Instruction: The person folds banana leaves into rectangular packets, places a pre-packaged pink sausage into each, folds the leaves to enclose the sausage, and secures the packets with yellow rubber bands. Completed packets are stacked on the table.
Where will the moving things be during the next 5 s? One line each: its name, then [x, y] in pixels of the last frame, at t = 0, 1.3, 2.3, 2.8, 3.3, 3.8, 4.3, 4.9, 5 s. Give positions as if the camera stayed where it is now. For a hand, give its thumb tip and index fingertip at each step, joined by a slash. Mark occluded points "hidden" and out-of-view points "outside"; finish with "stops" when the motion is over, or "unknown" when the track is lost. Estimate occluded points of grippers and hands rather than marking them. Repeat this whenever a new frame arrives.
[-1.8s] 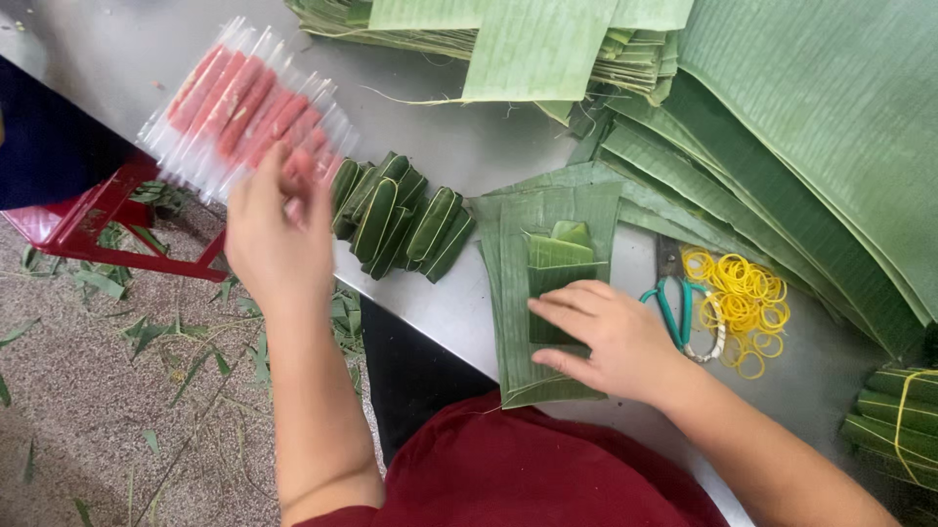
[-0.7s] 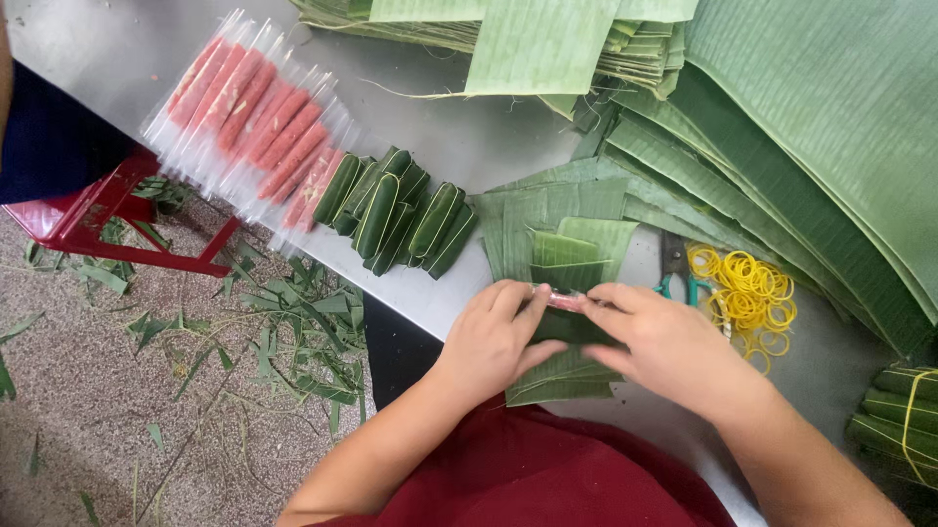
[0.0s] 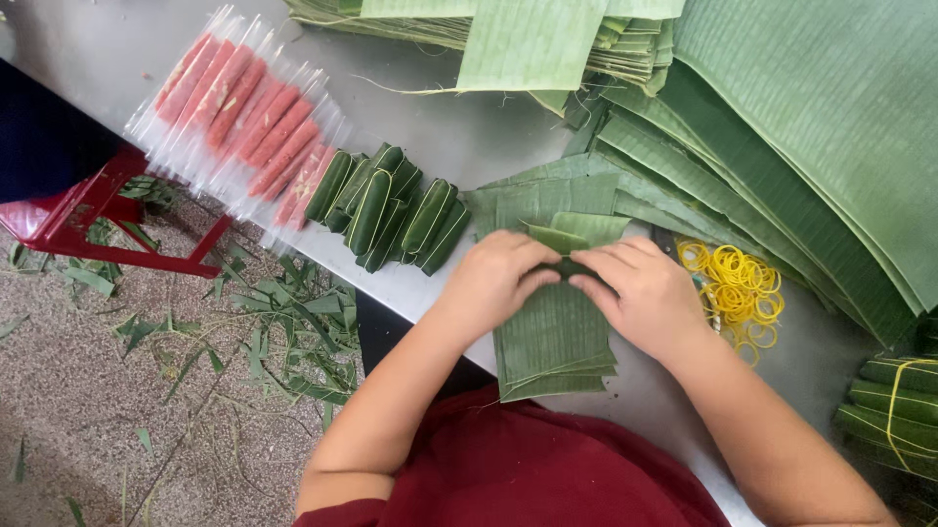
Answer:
banana leaf packet: [567, 259] [548, 301] [557, 290] [552, 259] [548, 242] [546, 300] [566, 321] [600, 351] [600, 351]
left hand: [556, 280]/[553, 259] [524, 305]/[539, 292] [547, 307]/[545, 285] [545, 279]/[546, 254] [553, 265]/[534, 213] [561, 321]/[548, 270] [553, 394]/[557, 259] [583, 348]/[595, 364] [553, 324]/[599, 358]
right hand: [575, 285]/[575, 259] [576, 319]/[572, 303] [564, 309]/[563, 279] [563, 278]/[563, 245] [580, 267]/[574, 217] [563, 359]/[544, 308] [568, 374]/[559, 301] [563, 351]/[564, 331] [550, 353]/[559, 328]

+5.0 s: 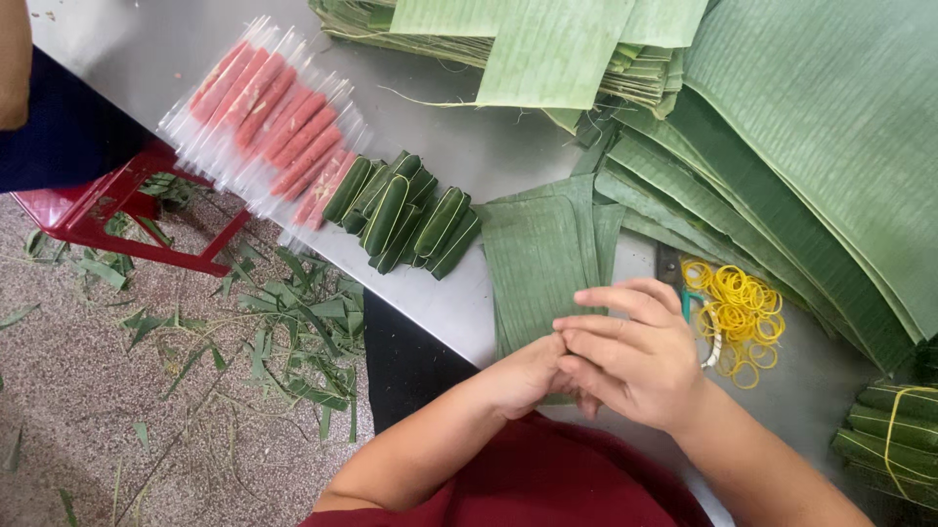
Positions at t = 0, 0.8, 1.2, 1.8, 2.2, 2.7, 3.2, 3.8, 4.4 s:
banana leaf packet: [607, 363] [608, 367] [601, 389] [591, 371] [554, 328] [605, 362] [570, 302] [588, 295] [578, 344]
yellow rubber band: hidden hidden hidden [655, 341] [652, 362] [607, 308] [553, 336] [567, 301] [582, 351]
left hand: [562, 334]/[606, 370] [599, 418]/[595, 308] [609, 449]/[592, 329] [600, 447]/[604, 302] [546, 378]/[564, 277] [584, 411]/[576, 307] [548, 364]/[531, 247] [588, 342]/[530, 259] [564, 406]/[590, 282]
right hand: [559, 360]/[568, 336] [622, 322]/[602, 317] [744, 303]/[759, 291] [676, 353]/[676, 342] [638, 351]/[627, 338] [629, 314]/[619, 333] [570, 378]/[575, 374] [625, 299]/[589, 257] [599, 322]/[571, 310]

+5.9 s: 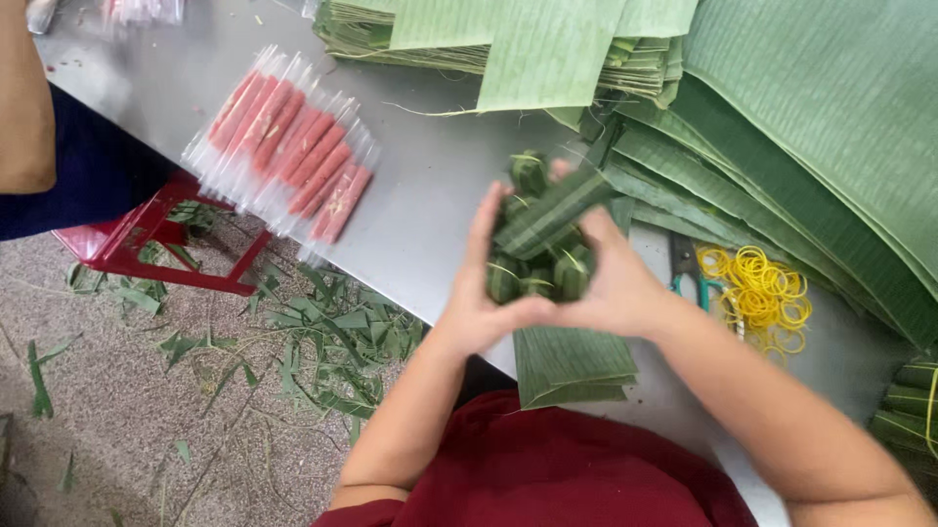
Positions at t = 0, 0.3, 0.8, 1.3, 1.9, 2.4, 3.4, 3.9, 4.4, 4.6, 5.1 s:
banana leaf packet: [553, 214] [593, 252] [585, 186] [585, 186] hidden hidden hidden hidden hidden hidden hidden
bunch of banana leaf packets: [536, 256] [560, 256] [557, 287] [603, 273] [599, 252] [581, 320] [444, 381] [444, 376] [451, 369] stops
yellow rubber band: [554, 220] [591, 260] [590, 223] [589, 186] hidden hidden hidden hidden hidden hidden hidden
yellow rubber band: hidden hidden hidden hidden hidden hidden hidden [778, 286] [652, 272] [426, 304] [451, 401]
left hand: [554, 314]/[491, 191] [592, 312]/[492, 183] [568, 315]/[493, 216] [608, 316]/[583, 224] [593, 346]/[546, 164] [582, 399]/[549, 253] [491, 413]/[393, 364] [492, 409]/[394, 356] [496, 403]/[394, 343] [495, 401]/[390, 339] [488, 402]/[401, 344]
right hand: [540, 314]/[565, 177] [553, 331]/[601, 194] [556, 341]/[596, 211] [589, 332]/[646, 206] [594, 336]/[664, 171] [589, 382]/[600, 259] [729, 276]/[745, 271] [792, 282]/[809, 290] [678, 275]/[676, 265] [443, 312]/[442, 305] [495, 419]/[494, 441]

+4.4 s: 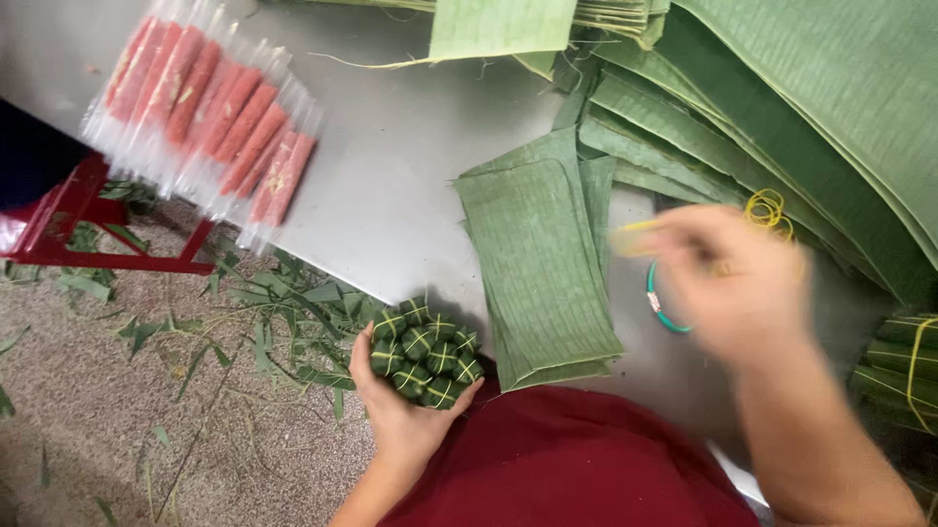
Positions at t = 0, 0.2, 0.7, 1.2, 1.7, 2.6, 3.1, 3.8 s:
bunch of banana leaf packets: [424, 356] [426, 355] [421, 351] [419, 353] [421, 366] [354, 132] [333, 35] [333, 35]
yellow rubber band: [633, 234] [386, 292] [426, 390] [458, 352] [463, 391] [393, 122] [359, 74] [359, 74]
narrow light green banana leaf piece: [503, 23] [503, 23] [503, 23] [503, 23] [503, 23] [503, 23] [503, 23] [484, 173]
left hand: [476, 383]/[358, 335] [475, 381]/[353, 332] [468, 383]/[367, 333] [472, 375]/[363, 351] [482, 410]/[342, 355] [394, 170]/[289, 115] [420, 65]/[420, 81] [473, 210]/[497, 193]
right hand: [662, 236]/[659, 225] [405, 300]/[404, 292] [473, 410]/[474, 432] [417, 286]/[423, 287] [506, 342]/[452, 299] [494, 234]/[483, 224] [500, 232]/[490, 228] [544, 221]/[525, 200]

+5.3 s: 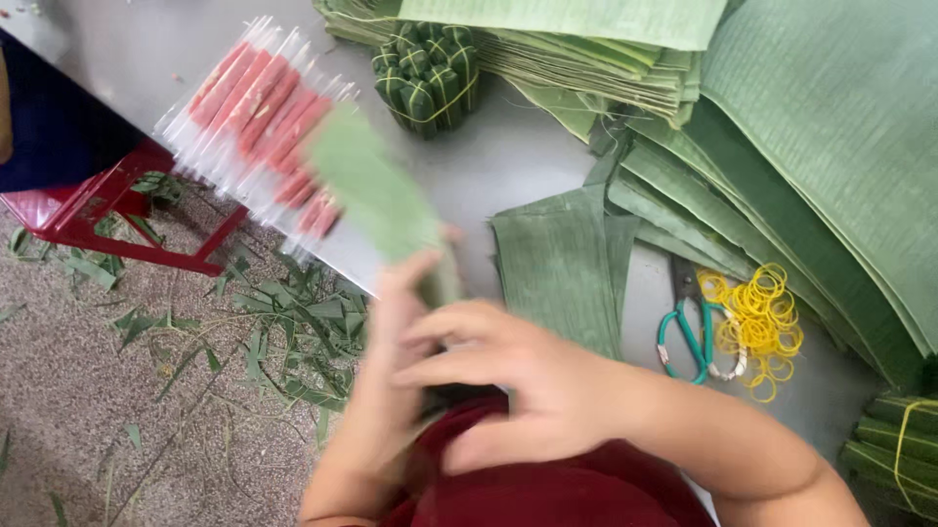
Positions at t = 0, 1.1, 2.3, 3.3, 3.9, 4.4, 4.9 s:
narrow light green banana leaf piece: [384, 198] [467, 211] [562, 353] [675, 277] [583, 300] stops
wide light green banana leaf sheet: [564, 19] [562, 139] [579, 55] stops
left hand: [417, 246]/[417, 223] [487, 209]/[505, 203] [534, 289]/[566, 292] [458, 373]/[449, 408] [558, 414]/[571, 396] [546, 228]/[548, 164] [507, 211]/[479, 147]
right hand: [485, 418]/[464, 372] [623, 193]/[599, 207] [557, 455]/[534, 376] [723, 252]/[719, 261] [600, 352]/[575, 327] [590, 369]/[560, 342] [589, 373]/[560, 345]

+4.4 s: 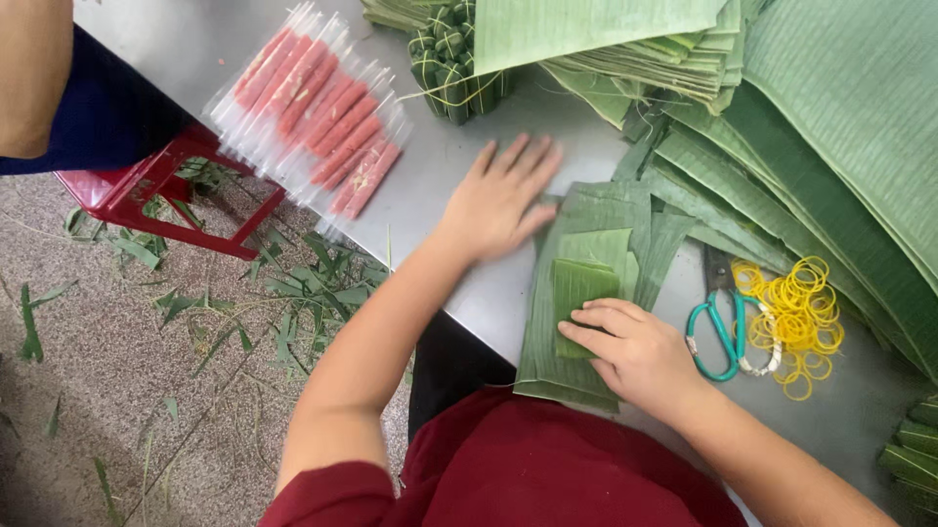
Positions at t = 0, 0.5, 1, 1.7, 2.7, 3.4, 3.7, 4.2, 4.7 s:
narrow light green banana leaf piece: [591, 285] [583, 285] [575, 290] [569, 296] [568, 288] [570, 288] [571, 278] [578, 308] [596, 316]
pink sausage in clear wrapper: [371, 181] [371, 181] [371, 181] [447, 201] [578, 322] hidden hidden hidden hidden
left hand: [553, 214]/[556, 150] [515, 197]/[487, 134] [333, 338]/[311, 304] [431, 231]/[416, 224] [558, 347]/[550, 323] [563, 335]/[556, 312] [566, 390]/[555, 370] [576, 360]/[577, 345] [596, 348]/[611, 339]
right hand: [596, 354]/[565, 327] [595, 358]/[565, 329] [588, 365]/[559, 335] [561, 380]/[549, 339] [585, 349]/[589, 324] [587, 337]/[586, 308] [591, 320]/[585, 291] [597, 341]/[588, 318] [380, 425]/[387, 394]

